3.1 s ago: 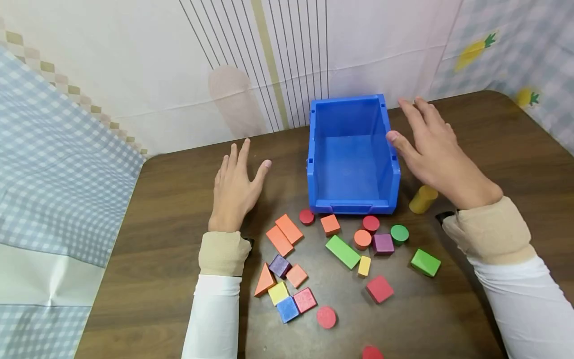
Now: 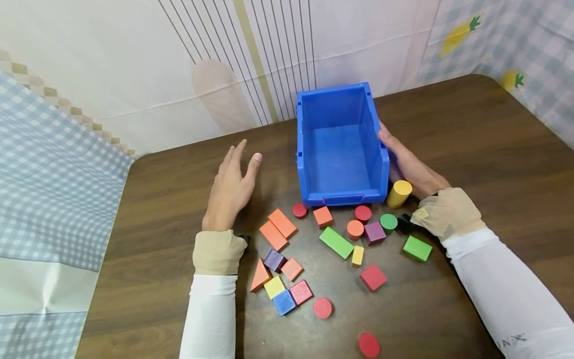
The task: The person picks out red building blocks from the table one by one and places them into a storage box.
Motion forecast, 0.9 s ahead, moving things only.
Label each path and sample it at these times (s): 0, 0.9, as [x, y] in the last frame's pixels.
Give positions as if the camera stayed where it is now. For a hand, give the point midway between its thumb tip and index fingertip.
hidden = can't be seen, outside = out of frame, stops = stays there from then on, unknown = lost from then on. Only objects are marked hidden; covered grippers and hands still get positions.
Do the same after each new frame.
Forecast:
left hand: [255, 146] [290, 180]

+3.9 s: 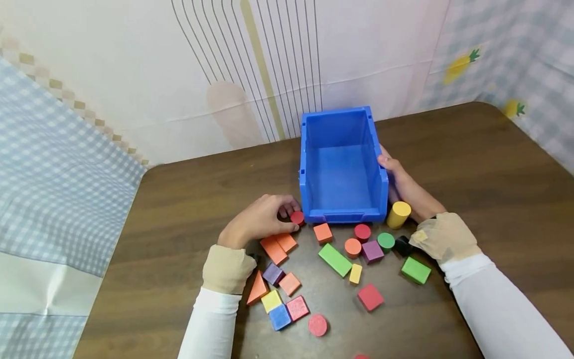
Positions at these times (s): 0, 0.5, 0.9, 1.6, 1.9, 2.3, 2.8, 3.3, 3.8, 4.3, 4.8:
small red cylinder block: [297, 217] [295, 214] [294, 213] [292, 205] [289, 198] [286, 191] [290, 184] [295, 182] [301, 183] [306, 185] [308, 185]
left hand: [301, 221] [298, 217] [296, 216] [295, 209] [291, 202] [291, 195] [294, 187] [300, 184] [305, 184] [310, 186] [311, 187]

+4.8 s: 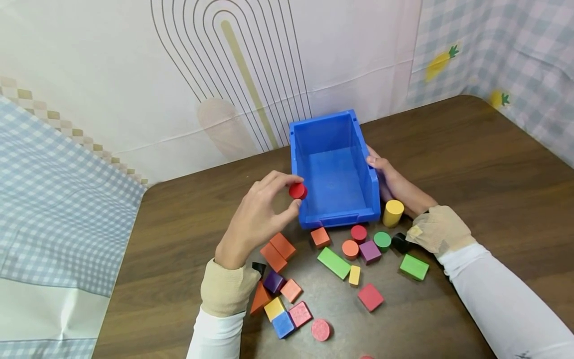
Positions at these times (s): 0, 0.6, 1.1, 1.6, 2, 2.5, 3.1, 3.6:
small red cylinder block: [298, 190] [300, 191] [306, 191] [307, 189] [313, 188] [321, 190] [325, 190] [328, 182]
left hand: [302, 192] [304, 193] [309, 193] [311, 191] [316, 191] [325, 192] [328, 192] [333, 185]

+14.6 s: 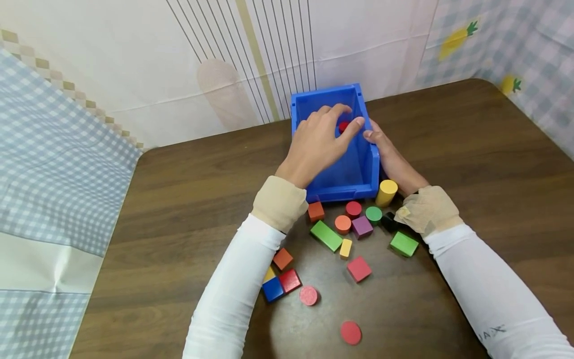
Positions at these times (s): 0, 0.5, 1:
left hand: [358, 115] [352, 132] [350, 140]

